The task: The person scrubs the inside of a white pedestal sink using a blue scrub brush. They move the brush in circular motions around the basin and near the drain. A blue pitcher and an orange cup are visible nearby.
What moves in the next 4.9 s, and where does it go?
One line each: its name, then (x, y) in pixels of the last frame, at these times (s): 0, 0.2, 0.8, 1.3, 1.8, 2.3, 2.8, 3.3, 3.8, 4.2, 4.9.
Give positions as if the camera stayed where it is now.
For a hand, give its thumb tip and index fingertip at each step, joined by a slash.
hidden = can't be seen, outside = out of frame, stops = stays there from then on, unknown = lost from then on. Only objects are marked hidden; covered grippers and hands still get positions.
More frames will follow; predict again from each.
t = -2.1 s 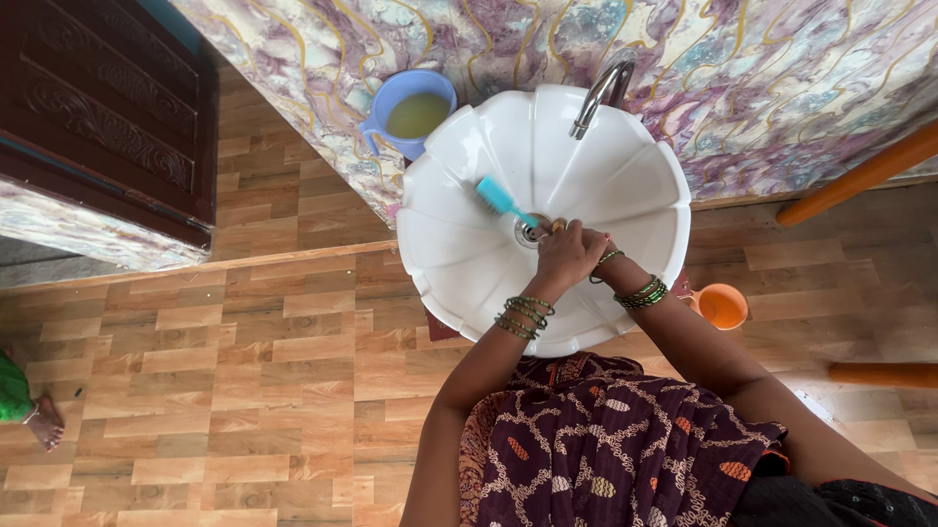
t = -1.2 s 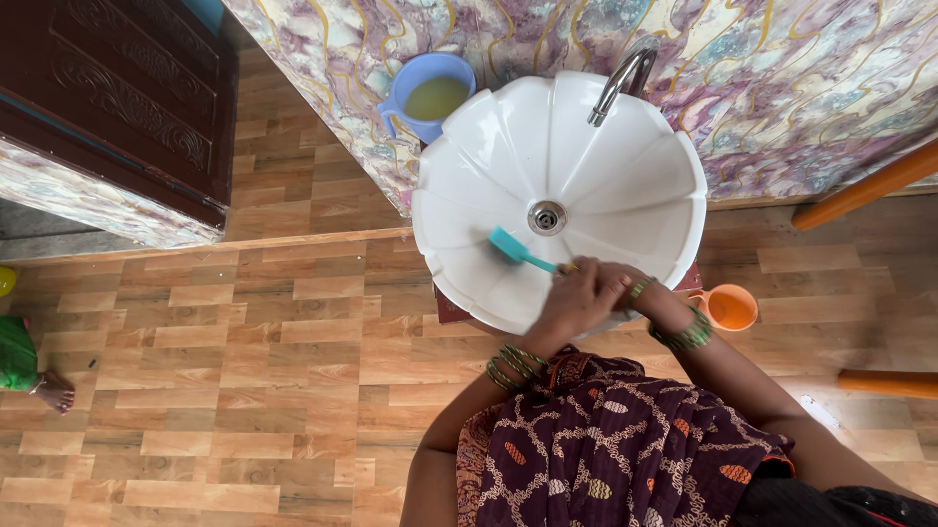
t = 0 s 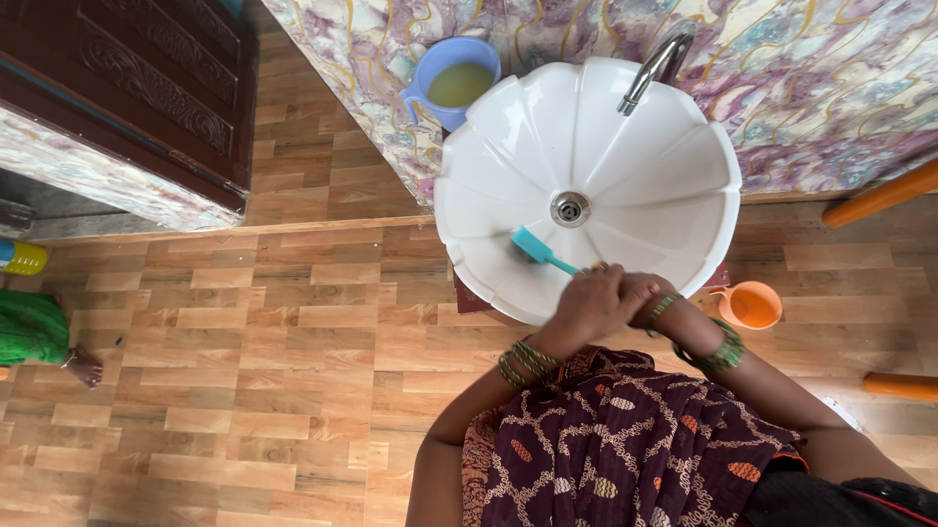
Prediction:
turquoise scrub brush: (541, 252) (551, 261) (572, 171) (570, 169) (540, 187) (639, 195) (562, 254) (629, 201) (546, 196) (542, 192) (600, 172)
left hand: (651, 287)/(617, 285) (658, 300)/(625, 296) (641, 230)/(630, 211) (648, 229)/(630, 221) (639, 230)/(617, 220) (715, 262)/(700, 249) (670, 297)/(637, 291) (705, 266)/(690, 247) (634, 239)/(613, 229) (634, 246)/(613, 230) (676, 243)/(662, 224)
right hand: (611, 309)/(611, 297) (623, 317)/(621, 308) (603, 240)/(602, 219) (601, 242)/(600, 220) (594, 247)/(596, 236) (662, 285)/(659, 260) (630, 316)/(634, 311) (669, 273)/(676, 272) (593, 261)/(596, 256) (588, 260)/(588, 254) (623, 244)/(628, 227)

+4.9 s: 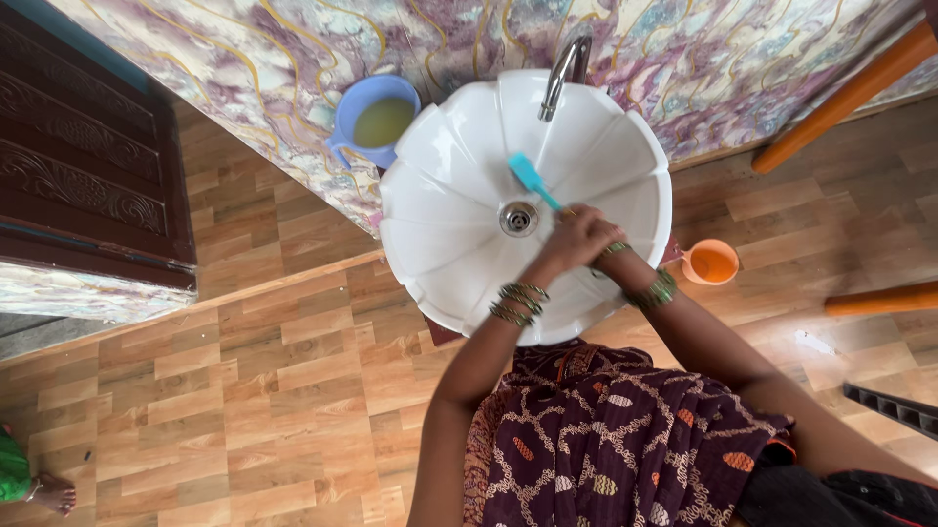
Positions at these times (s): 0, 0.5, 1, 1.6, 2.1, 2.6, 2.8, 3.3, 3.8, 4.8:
turquoise scrub brush: (532, 180) (490, 245) (472, 244) (492, 193) (480, 268) (479, 287) (465, 249) (493, 187) (454, 243) (456, 196)
left hand: (617, 235)/(601, 217) (592, 267)/(568, 264) (578, 261)/(554, 270) (586, 239)/(562, 226) (588, 280)/(560, 288) (594, 302)/(561, 282) (568, 274)/(541, 256) (576, 233)/(560, 224) (568, 255)/(539, 251) (547, 228)/(530, 216)
right hand: (571, 243)/(572, 225) (555, 297)/(549, 277) (537, 296)/(530, 279) (540, 254)/(536, 237) (559, 306)/(563, 300) (567, 313)/(565, 305) (540, 288)/(536, 275) (534, 254)/(531, 230) (523, 280)/(503, 257) (512, 249)/(520, 249)

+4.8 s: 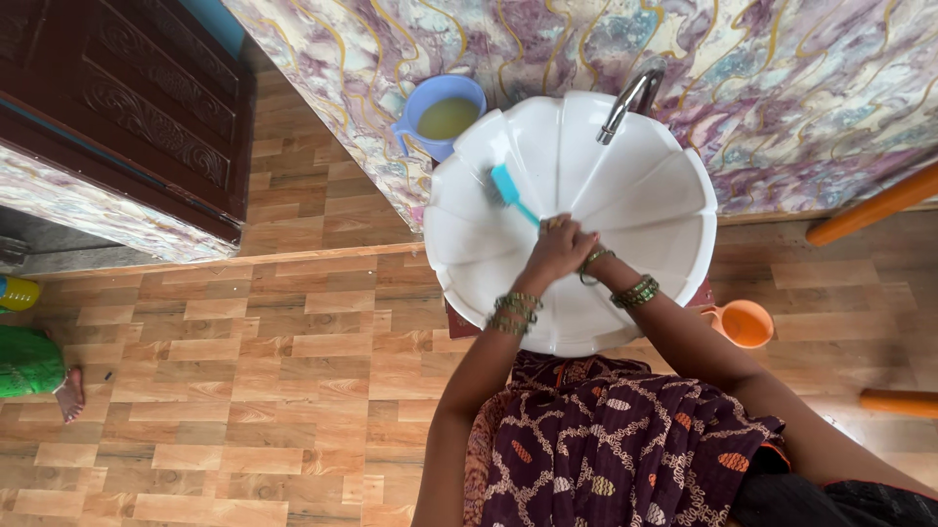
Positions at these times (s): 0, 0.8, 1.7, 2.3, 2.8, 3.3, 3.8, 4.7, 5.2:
turquoise scrub brush: (511, 193) (527, 213) (582, 208) (538, 273) (525, 233) (571, 211) (526, 214) (527, 219) (617, 200)
left hand: (595, 237)/(579, 225) (613, 240)/(600, 239) (658, 252)/(646, 247) (646, 301)/(621, 298) (617, 265)/(600, 257) (636, 253)/(630, 245) (605, 246)/(593, 249) (608, 244)/(593, 243) (680, 249)/(671, 245)
right hand: (554, 256)/(562, 258) (577, 263)/(577, 252) (621, 267)/(626, 263) (609, 326)/(606, 316) (590, 284)/(586, 275) (606, 263)/(602, 239) (569, 270)/(563, 255) (578, 269)/(581, 264) (648, 263)/(650, 258)

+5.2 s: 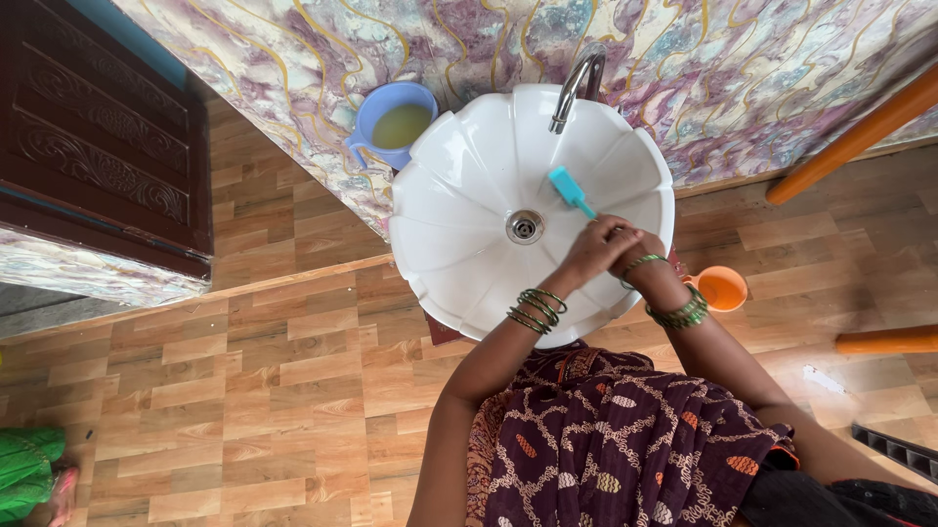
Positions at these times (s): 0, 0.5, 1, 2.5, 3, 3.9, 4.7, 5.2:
turquoise scrub brush: (573, 193) (510, 189) (493, 266) (569, 178) (488, 217) (485, 246) (493, 273) (496, 187)
left hand: (638, 235)/(630, 232) (583, 221)/(572, 218) (589, 277)/(569, 289) (634, 232)/(623, 223) (573, 234)/(556, 242) (579, 254)/(557, 269) (595, 285)/(572, 296) (571, 219)/(558, 216)
right hand: (611, 251)/(613, 244) (556, 243)/(558, 232) (565, 315)/(572, 309) (605, 216)/(603, 208) (542, 267)/(551, 261) (551, 289)/(558, 282) (562, 318)/(562, 305) (541, 243)/(538, 221)

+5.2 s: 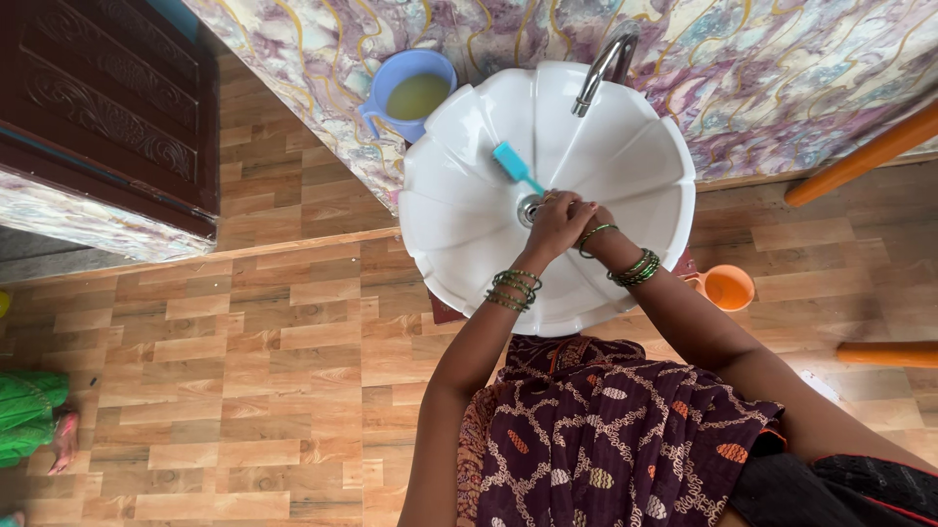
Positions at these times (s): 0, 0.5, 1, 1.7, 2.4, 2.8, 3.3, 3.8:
turquoise scrub brush: (517, 168) (603, 188) (528, 262) (599, 198) (548, 242) (611, 191) (539, 258) (619, 213)
left hand: (592, 207)/(579, 203) (677, 237)/(663, 238) (628, 285)/(601, 293) (666, 241)/(659, 239) (632, 259)/(613, 269) (686, 229)/(675, 227) (629, 287)/(605, 293) (698, 248)/(688, 235)
right hand: (557, 229)/(556, 207) (645, 260)/(650, 251) (601, 320)/(609, 315) (641, 260)/(644, 254) (603, 291)/(611, 286) (651, 247)/(666, 250) (603, 310)/(613, 312) (676, 250)/(686, 255)

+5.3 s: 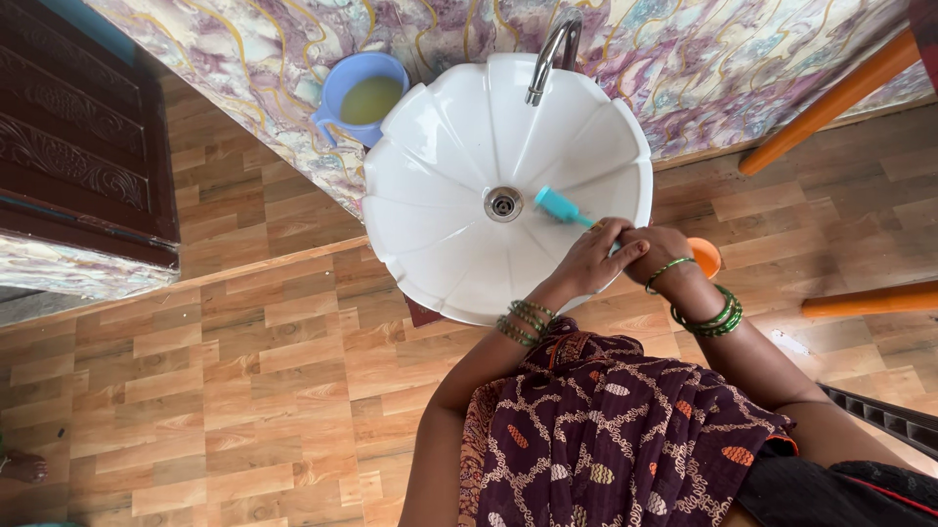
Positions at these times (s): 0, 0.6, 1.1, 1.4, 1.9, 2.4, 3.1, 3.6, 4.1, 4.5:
turquoise scrub brush: (566, 209) (460, 242) (559, 208) (520, 244) (466, 248) (556, 234) (498, 248) (494, 265) (490, 242) (506, 260)
left hand: (643, 247)/(631, 232) (561, 254)/(535, 260) (636, 238)/(625, 225) (612, 264)/(592, 258) (560, 260)/(538, 267) (639, 272)/(625, 255) (589, 262)/(570, 273) (591, 281)/(567, 293) (578, 261)/(559, 270) (607, 272)/(580, 278)
right hand: (626, 248)/(628, 248) (535, 271)/(541, 267) (621, 241)/(623, 241) (594, 273)/(596, 276) (540, 281)/(548, 281) (619, 275)/(616, 270) (572, 285)/(579, 283) (567, 302)/(577, 300) (557, 284)/(560, 280) (583, 296)/(580, 288)

